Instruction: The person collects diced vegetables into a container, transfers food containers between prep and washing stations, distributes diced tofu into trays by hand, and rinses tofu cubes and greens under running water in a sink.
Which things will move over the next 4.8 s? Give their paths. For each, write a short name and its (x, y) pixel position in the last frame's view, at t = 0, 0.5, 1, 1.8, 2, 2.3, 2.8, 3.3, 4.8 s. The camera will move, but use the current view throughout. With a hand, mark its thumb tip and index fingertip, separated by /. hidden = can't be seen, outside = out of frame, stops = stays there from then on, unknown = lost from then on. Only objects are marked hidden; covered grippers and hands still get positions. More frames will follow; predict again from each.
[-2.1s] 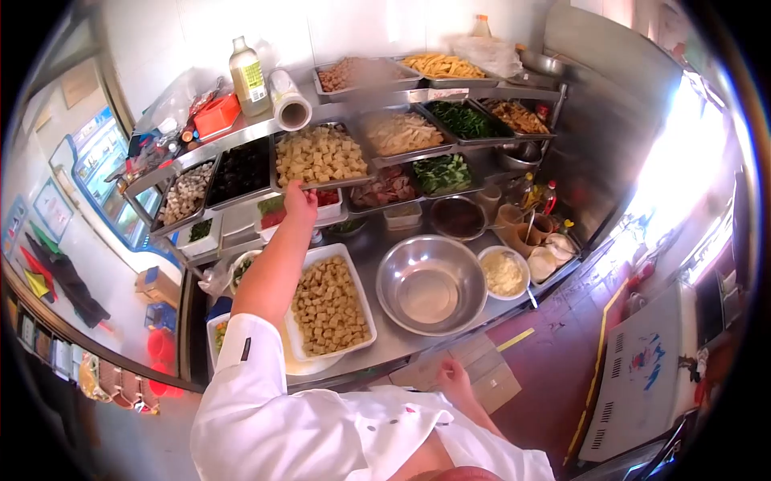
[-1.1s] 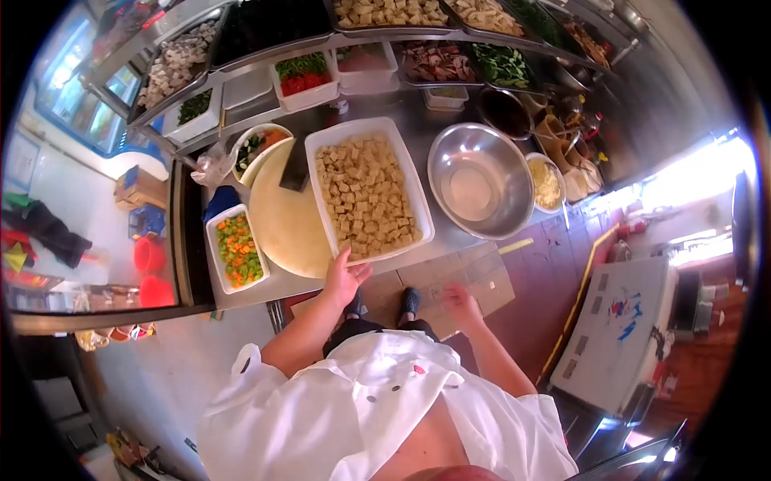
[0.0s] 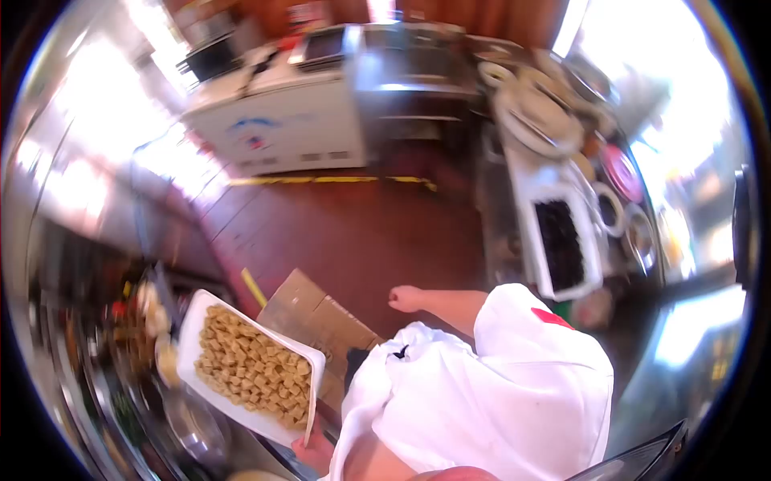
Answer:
white plastic tub of fried tofu cubes: (251, 367) (388, 145) (525, 166) (567, 240) (570, 244) (570, 244) (570, 244) hidden hidden
left hand: (296, 439)/(292, 424) (337, 200)/(350, 186) (463, 137)/(479, 141) (579, 178)/(584, 167) (569, 186)/(579, 178) (556, 282)/(562, 291) (485, 357)/(485, 356) (499, 452)/(501, 446) unknown
right hand: (393, 306)/(395, 303) (500, 293)/(500, 300) (565, 265)/(543, 257) (558, 268)/(553, 268) (517, 310)/(513, 308) (373, 361)/(370, 358) (357, 420)/(356, 417) (342, 456)/(339, 453) unknown

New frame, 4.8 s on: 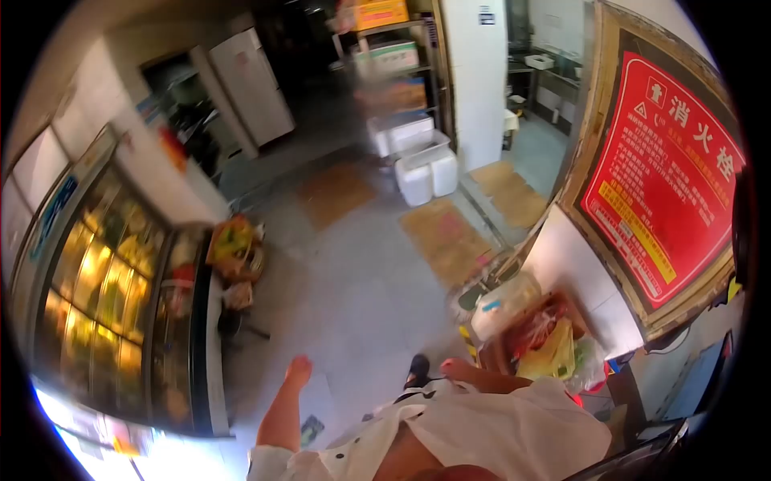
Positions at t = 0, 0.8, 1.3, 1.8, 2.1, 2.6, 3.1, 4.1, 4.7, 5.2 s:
gray plastic colander of white tofu cubes: hidden hidden hidden hidden hidden (567, 66) (570, 77) (570, 80) (569, 86) (569, 87)
left hand: (311, 365)/(310, 365) (370, 168)/(368, 168) (445, 135)/(444, 136) (511, 103)/(509, 105) (544, 80)/(544, 82) (554, 73)/(553, 73) (564, 83)/(563, 85) (564, 81)/(564, 81) (559, 80)/(556, 80) (573, 89)/(573, 90)
right hand: (441, 368)/(443, 369) (490, 247)/(491, 254) (522, 152)/(521, 156) (548, 151)/(549, 154) (560, 135)/(559, 136) (586, 85)/(587, 87) stops

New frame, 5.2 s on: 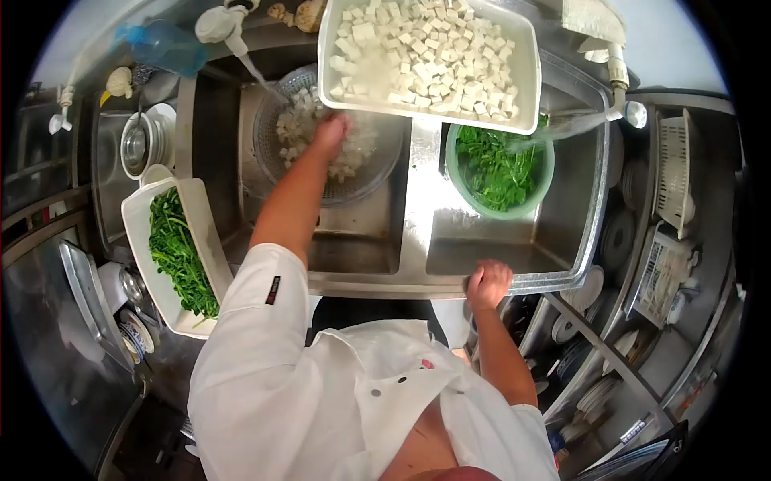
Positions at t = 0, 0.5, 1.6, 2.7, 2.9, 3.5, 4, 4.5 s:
left hand: (346, 112)/(348, 117) (355, 142)/(359, 148) (337, 127)/(309, 118) (298, 146)/(297, 145) (301, 126)/(303, 128) (386, 201)/(391, 202) (462, 217)/(468, 202) (491, 193)/(486, 178)
right hand: (480, 269)/(480, 264) (480, 268)/(479, 265) (479, 269)/(478, 267) (480, 269)/(479, 267) (480, 269)/(479, 267) (479, 271)/(480, 270) (481, 273)/(484, 271) (534, 280)/(533, 273)

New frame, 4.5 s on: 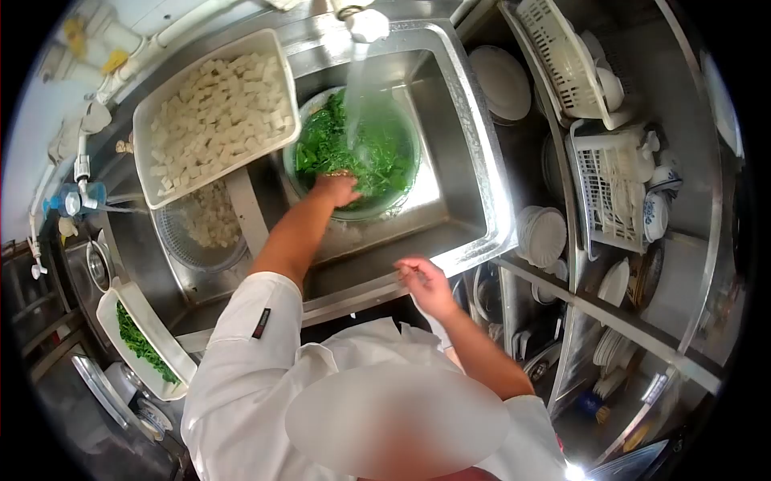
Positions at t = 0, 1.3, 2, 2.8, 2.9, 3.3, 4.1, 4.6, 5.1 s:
left hand: (358, 195)/(353, 181) (376, 170)/(366, 148) (397, 168)/(388, 148) (377, 176)/(349, 154) (368, 184)/(354, 159) (350, 181)/(349, 172) (365, 166)/(359, 148) (368, 178)/(365, 159) (347, 218)/(352, 203)
right hand: (403, 272)/(400, 264) (359, 48)/(358, 13) (460, 258)/(464, 239) (443, 266)/(443, 253) (442, 267)/(443, 253) (442, 280)/(443, 268) (437, 273)/(436, 263) (436, 274)/(436, 263) (432, 262)/(430, 250)

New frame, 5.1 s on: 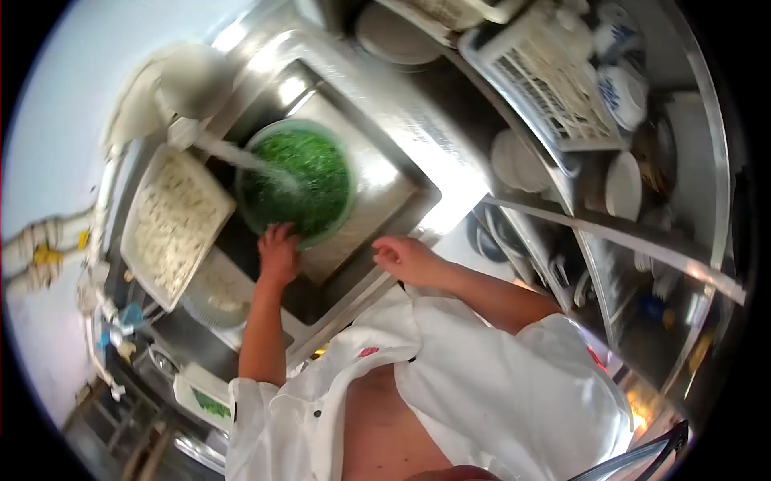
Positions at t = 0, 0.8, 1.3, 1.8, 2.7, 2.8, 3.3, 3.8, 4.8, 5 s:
gray plastic colander of white tofu cubes: (217, 292) (217, 292) (214, 287) (222, 277) (213, 361) (217, 369) (269, 332) stops
white tap handle: (116, 336) (116, 336) (116, 336) (116, 336) (116, 336) (116, 336) (116, 336) (112, 333) (137, 374) (137, 374)
left hand: (302, 249)/(300, 234) (207, 341)/(208, 330) (253, 331)/(246, 323) (211, 319)/(210, 322) (221, 402)/(219, 396) (227, 411)/(224, 404) (259, 388)/(263, 378) (113, 330)/(113, 328) (220, 372)/(201, 364) (284, 408)/(274, 408)
right hand: (378, 261)/(377, 248) (318, 310)/(323, 294) (357, 335)/(363, 321) (454, 336)/(456, 330) (447, 297)/(445, 292) (448, 294)/(447, 291) (468, 323)/(470, 323) (459, 371)/(461, 369) (455, 401)/(457, 397) (468, 396)/(467, 394)

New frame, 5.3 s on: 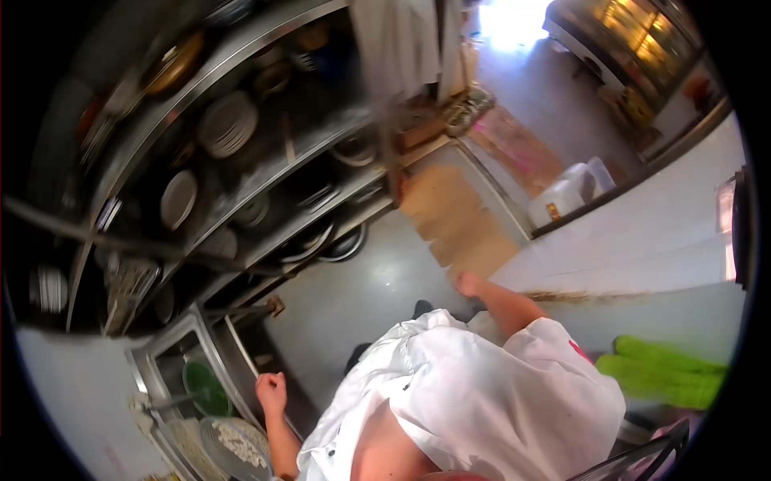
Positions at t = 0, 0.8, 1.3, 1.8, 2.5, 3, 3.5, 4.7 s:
left hand: (280, 377)/(277, 385) (495, 88)/(492, 91) (467, 65)/(463, 67) (498, 16)/(492, 17) outside outside outside outside
right hand: (454, 286)/(458, 287) (542, 231)/(539, 235) (569, 136)/(571, 140) (561, 48)/(561, 50) outside outside outside outside

